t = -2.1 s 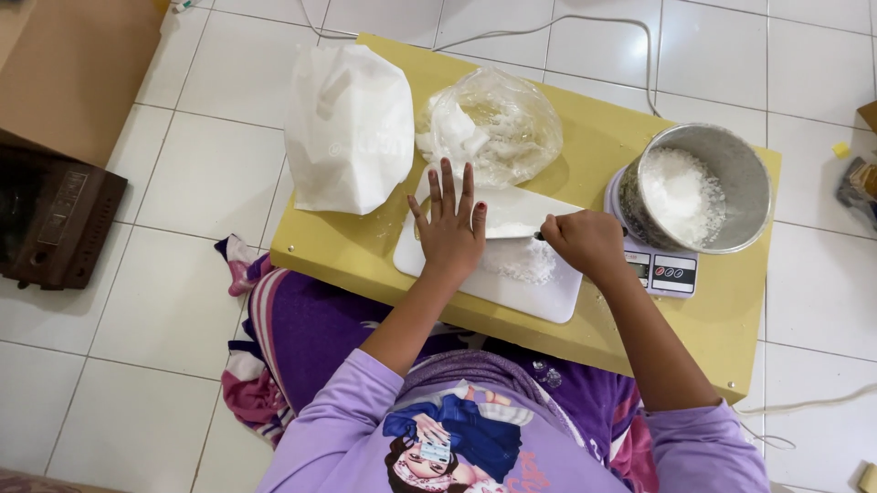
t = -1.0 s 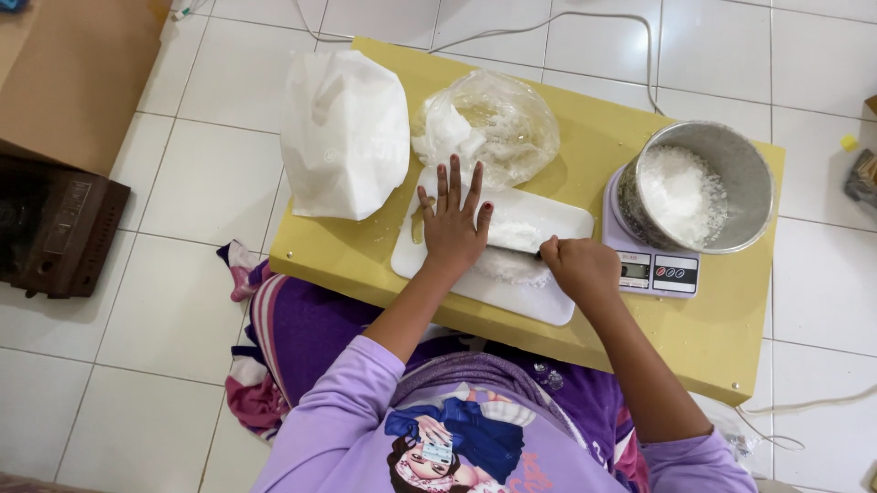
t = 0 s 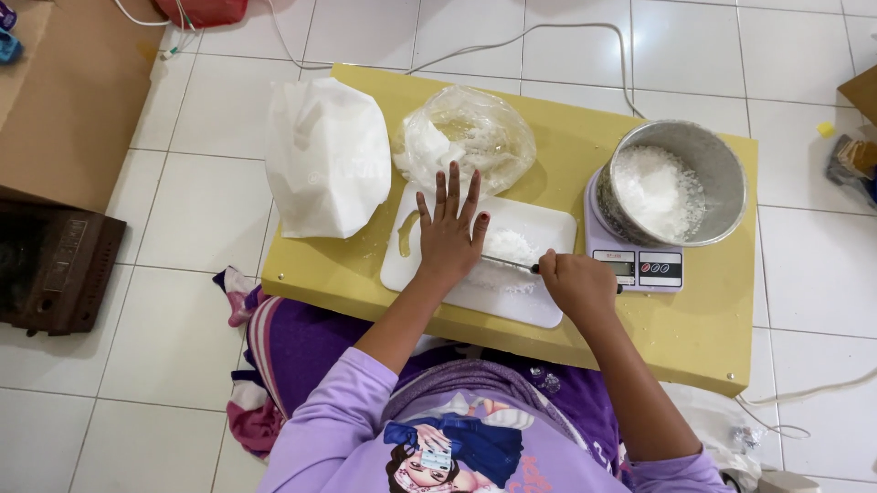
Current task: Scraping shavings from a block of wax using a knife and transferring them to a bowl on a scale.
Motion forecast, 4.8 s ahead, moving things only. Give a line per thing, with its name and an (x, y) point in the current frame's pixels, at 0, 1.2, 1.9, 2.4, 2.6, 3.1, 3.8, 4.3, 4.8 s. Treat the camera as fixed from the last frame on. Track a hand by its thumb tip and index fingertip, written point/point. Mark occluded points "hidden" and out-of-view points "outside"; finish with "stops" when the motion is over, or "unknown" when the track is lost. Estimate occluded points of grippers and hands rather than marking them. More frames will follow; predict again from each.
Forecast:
kitchen knife with black and red handle: (528, 268) (499, 295) (522, 273) (520, 261) (519, 262) (519, 248) (515, 239) (514, 240) (512, 232)
left hand: (488, 212)/(478, 172) (468, 230)/(460, 185) (489, 209)/(476, 171) (482, 202)/(467, 165) (484, 202)/(467, 166) (482, 193)/(463, 158) (475, 187)/(452, 158) (473, 190)/(449, 161) (468, 184)/(445, 153)
right hand: (553, 258)/(559, 289) (509, 289)/(523, 314) (547, 264)/(552, 289) (547, 250)/(552, 275) (546, 251)/(552, 275) (543, 238)/(552, 262) (537, 226)/(548, 248) (537, 228)/(546, 249) (534, 217)/(545, 238)

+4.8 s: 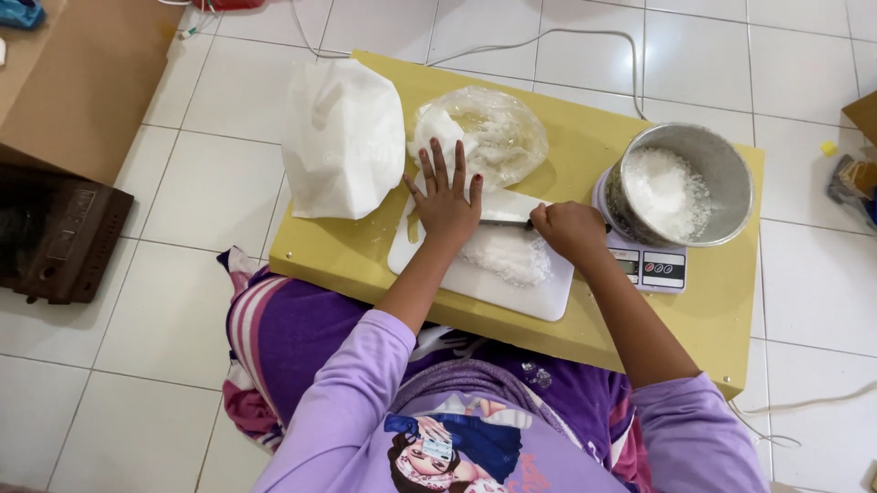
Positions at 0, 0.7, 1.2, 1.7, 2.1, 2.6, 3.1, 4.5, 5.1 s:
kitchen knife with black and red handle: (519, 225) (521, 234) (526, 257) (529, 267) (527, 281) (532, 258) (533, 253) (539, 258) (546, 230)
left hand: (479, 174)/(458, 142) (480, 184)/(458, 154) (491, 204)/(472, 168) (500, 214)/(483, 174) (491, 227)/(479, 183) (497, 200)/(484, 159) (502, 195)/(487, 156) (525, 199)/(516, 158) (542, 188)/(552, 152)
right hand: (542, 211)/(551, 234) (546, 221)/(555, 244) (549, 245)/(558, 269) (553, 257)/(560, 283) (551, 271)/(562, 304) (561, 250)/(567, 280) (561, 243)/(566, 272) (563, 254)/(569, 282) (571, 228)/(573, 254)

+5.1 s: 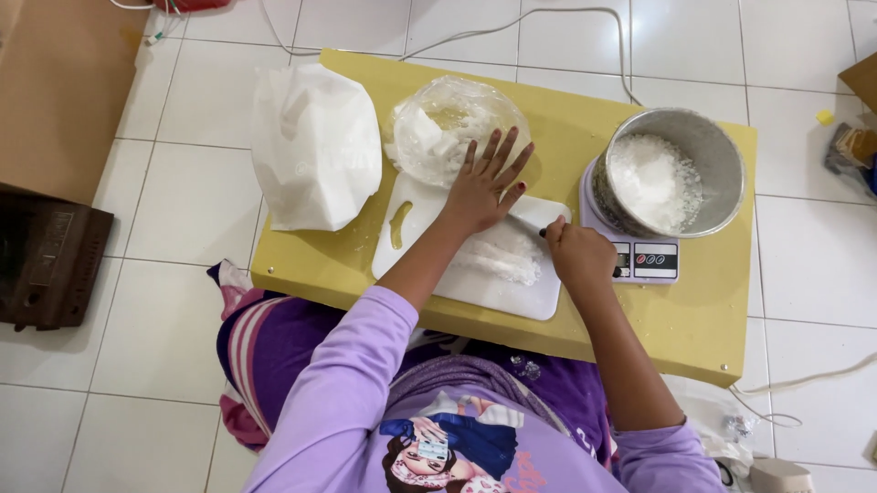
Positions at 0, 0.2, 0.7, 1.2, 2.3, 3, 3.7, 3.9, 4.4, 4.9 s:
kitchen knife with black and red handle: (533, 227) (528, 245) (521, 223) (511, 210) (471, 266) (466, 280) (497, 292) (513, 293) (486, 202) (511, 225)
left hand: (526, 185)/(534, 146) (519, 199)/(527, 161) (478, 188)/(495, 136) (435, 190)/(447, 149) (384, 204)/(375, 148) (421, 197)/(441, 152) (479, 200)/(501, 163) (482, 202)/(510, 164) (421, 193)/(426, 156) (450, 217)/(457, 180)
right hand: (559, 223)/(563, 249) (553, 239)/(557, 265) (543, 213)/(552, 235) (531, 200)/(545, 227) (478, 286)/(493, 303) (474, 297)/(480, 322) (507, 306)/(508, 336) (522, 310)/(526, 336) (502, 205)/(510, 195) (531, 231)/(542, 224)

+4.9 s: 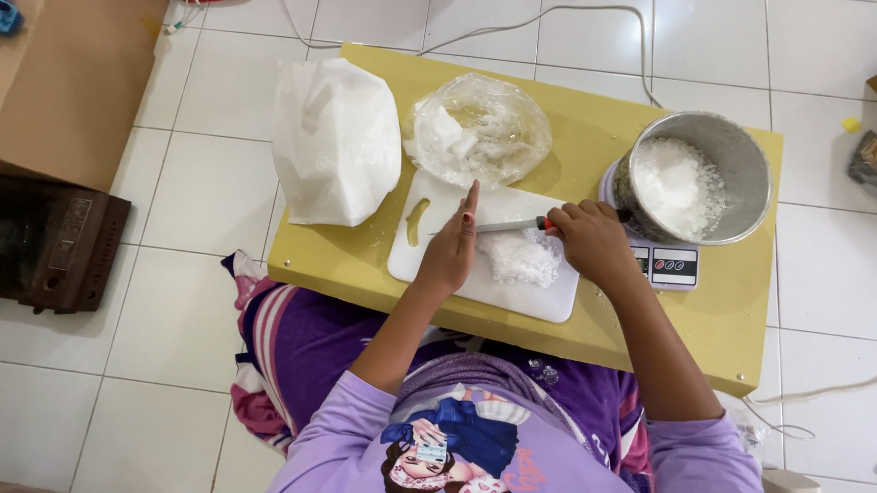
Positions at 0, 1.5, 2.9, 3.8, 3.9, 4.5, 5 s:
kitchen knife with black and red handle: (526, 225) (546, 261) (499, 283) (506, 281) (518, 285) (545, 220) (556, 233)
left hand: (471, 215)/(478, 177) (499, 221)/(503, 175) (477, 213)/(474, 171) (458, 190)/(474, 139) (450, 193)/(467, 146) (416, 214)/(434, 166) (430, 213)/(447, 168)
right hand: (547, 231)/(558, 225) (553, 268)/(576, 273) (510, 296)/(527, 302) (516, 298)/(520, 318) (528, 303)/(528, 324) (563, 232)/(571, 222) (575, 245)/(581, 238)

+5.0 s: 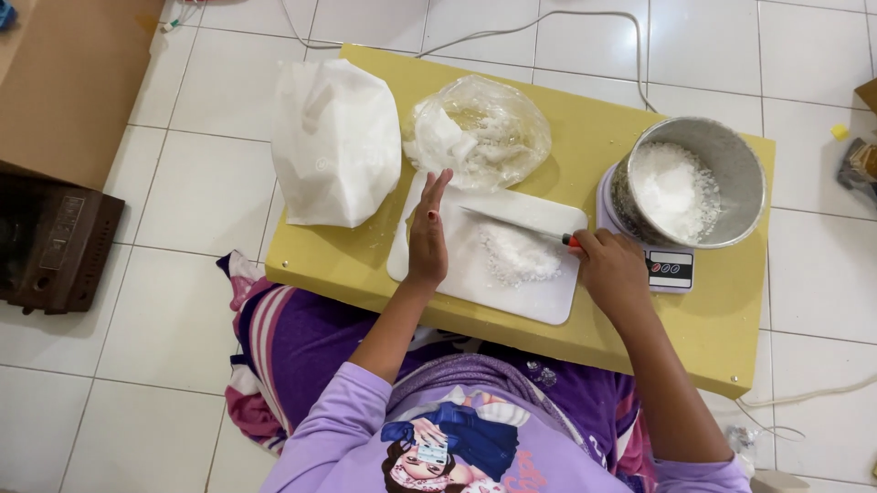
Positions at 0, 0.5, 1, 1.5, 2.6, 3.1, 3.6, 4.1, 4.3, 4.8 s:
kitchen knife with black and red handle: (554, 237) (543, 233) (532, 228) (532, 230) (532, 236) (532, 239) (531, 235) (500, 272) (498, 277) (534, 254)
left hand: (431, 216)/(447, 172) (474, 191)/(475, 150) (489, 200)/(478, 168) (488, 190)/(481, 157) (492, 189)/(484, 151) (494, 193)/(483, 155) (497, 187)/(485, 149) (475, 208)/(475, 165) (484, 206)/(484, 165) (498, 193)/(492, 153)
right hand: (572, 248)/(578, 242) (561, 223)/(574, 244) (556, 214)/(564, 234) (557, 215)/(567, 237) (555, 222)/(563, 248) (559, 229)/(566, 255) (554, 223)/(559, 249) (505, 276)/(526, 298) (506, 282)/(525, 306) (545, 243)/(557, 271)

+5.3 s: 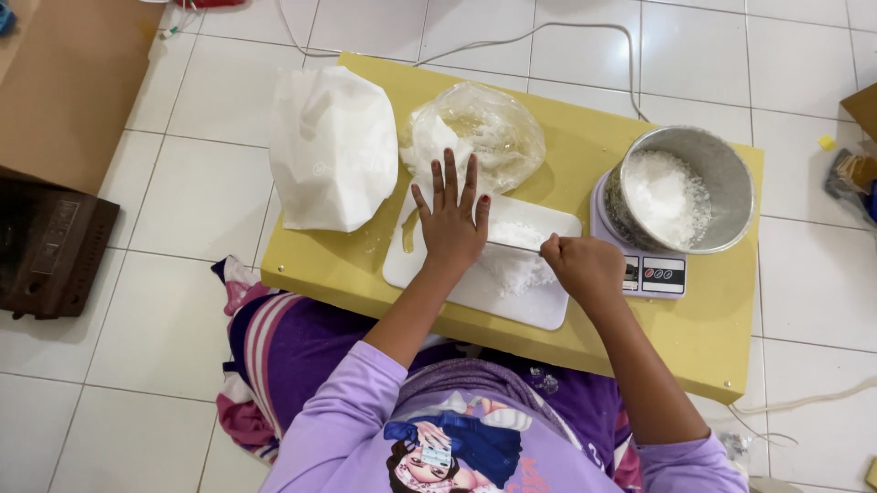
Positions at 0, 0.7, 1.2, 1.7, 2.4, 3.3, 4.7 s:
kitchen knife with black and red handle: (530, 251) (526, 256) (527, 266) (528, 297) (523, 260) (535, 247) (575, 269)
left hand: (487, 194)/(474, 157) (484, 205)/(472, 170) (486, 211)/(474, 177) (486, 243)/(480, 203) (485, 208)/(473, 170) (496, 193)/(483, 153) (452, 225)/(433, 182)
right hand: (557, 241)/(561, 262) (552, 247)/(557, 265) (553, 254)/(557, 276) (553, 292)/(562, 317) (549, 250)/(554, 275) (563, 236)/(569, 257) (586, 285)/(576, 311)

